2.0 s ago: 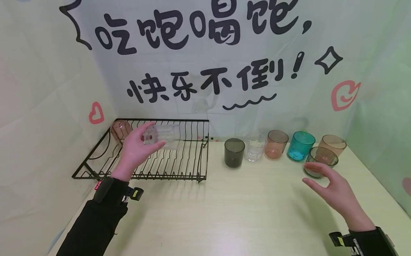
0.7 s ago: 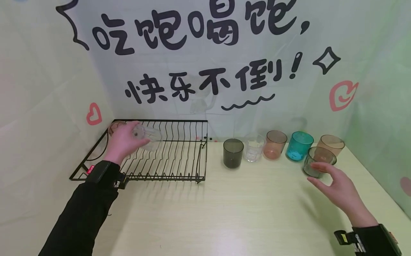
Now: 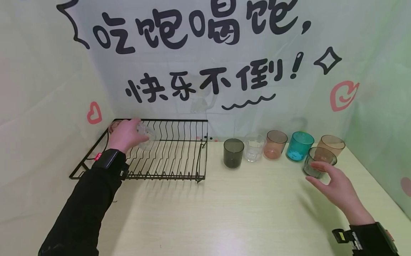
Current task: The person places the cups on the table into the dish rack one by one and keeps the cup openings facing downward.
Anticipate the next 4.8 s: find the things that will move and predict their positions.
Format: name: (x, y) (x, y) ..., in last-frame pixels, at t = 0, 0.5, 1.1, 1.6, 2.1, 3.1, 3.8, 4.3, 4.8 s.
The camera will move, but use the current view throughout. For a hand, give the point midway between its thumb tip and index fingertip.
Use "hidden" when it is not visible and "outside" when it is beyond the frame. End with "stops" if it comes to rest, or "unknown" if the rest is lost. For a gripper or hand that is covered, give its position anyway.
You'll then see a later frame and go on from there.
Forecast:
left hand: (144, 128) (142, 127) (142, 132) (143, 131) (141, 128) (144, 130) (155, 130) (165, 135) (174, 139)

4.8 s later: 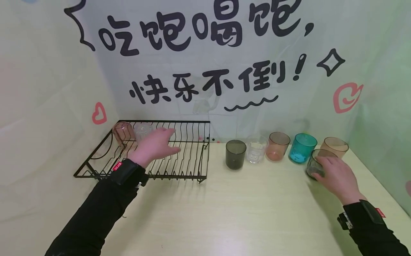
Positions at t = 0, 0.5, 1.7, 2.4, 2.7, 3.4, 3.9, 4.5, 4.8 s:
tall smoky gray glass cup: (322, 164) (322, 165) (323, 166) (319, 167) (316, 164) (304, 160) (297, 158) (286, 155) (279, 155)
left hand: (176, 139) (181, 143) (195, 149) (200, 146) (200, 142) (202, 143) (205, 144) (211, 148) (215, 149)
right hand: (308, 167) (310, 167) (312, 170) (310, 174) (307, 172) (297, 169) (291, 168) (282, 166) (277, 165)

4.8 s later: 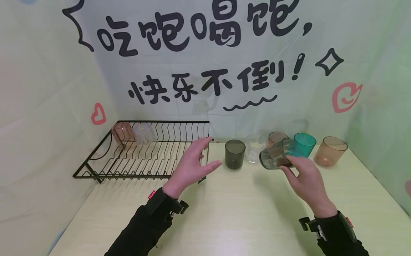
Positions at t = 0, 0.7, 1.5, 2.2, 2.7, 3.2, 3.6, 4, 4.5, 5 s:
tall smoky gray glass cup: (278, 154) (266, 152) (257, 150) (250, 148) (248, 149) (248, 150) (248, 150) (247, 150) (243, 150) (237, 148)
left hand: (214, 149) (222, 151) (226, 150) (233, 147) (234, 147) (235, 148) (235, 149) (234, 149) (230, 148) (224, 146)
right hand: (276, 164) (266, 163) (257, 161) (253, 158) (252, 157) (252, 158) (251, 158) (251, 158) (255, 157) (256, 157)

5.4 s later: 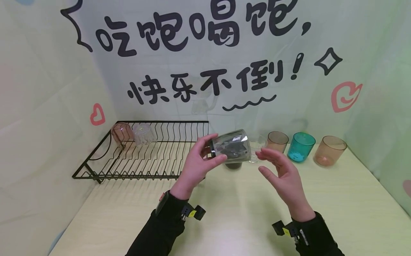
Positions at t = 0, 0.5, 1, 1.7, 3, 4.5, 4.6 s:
tall smoky gray glass cup: (231, 146) (223, 145) (215, 143) (207, 140) (188, 136) (174, 132) (174, 132)
left hand: (218, 145) (212, 144) (204, 142) (197, 138) (181, 133) (169, 126) (168, 125)
right hand: (257, 158) (259, 159) (262, 161) (267, 163) (276, 169) (287, 172) (287, 172)

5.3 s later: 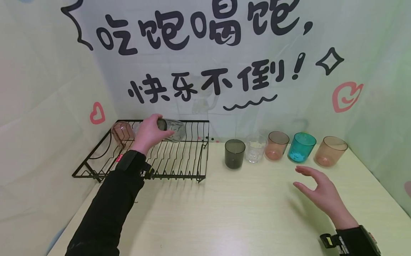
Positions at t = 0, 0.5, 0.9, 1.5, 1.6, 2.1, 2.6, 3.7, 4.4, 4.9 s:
left hand: (167, 123) (165, 125) (164, 125) (164, 129) (164, 129) (166, 131) (165, 130) (164, 126) (172, 129) (179, 133)

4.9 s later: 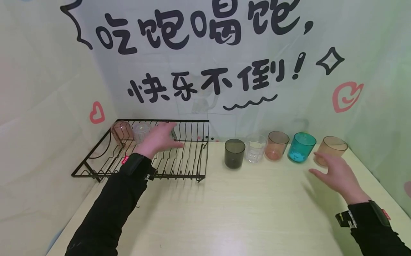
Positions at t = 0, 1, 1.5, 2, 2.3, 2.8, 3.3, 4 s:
left hand: (179, 133) (185, 142) (189, 148) (192, 151) (196, 153) (200, 159) (205, 159) (207, 159)
right hand: (305, 161) (316, 152) (319, 151) (316, 149) (316, 150) (314, 151) (320, 153) (324, 160)

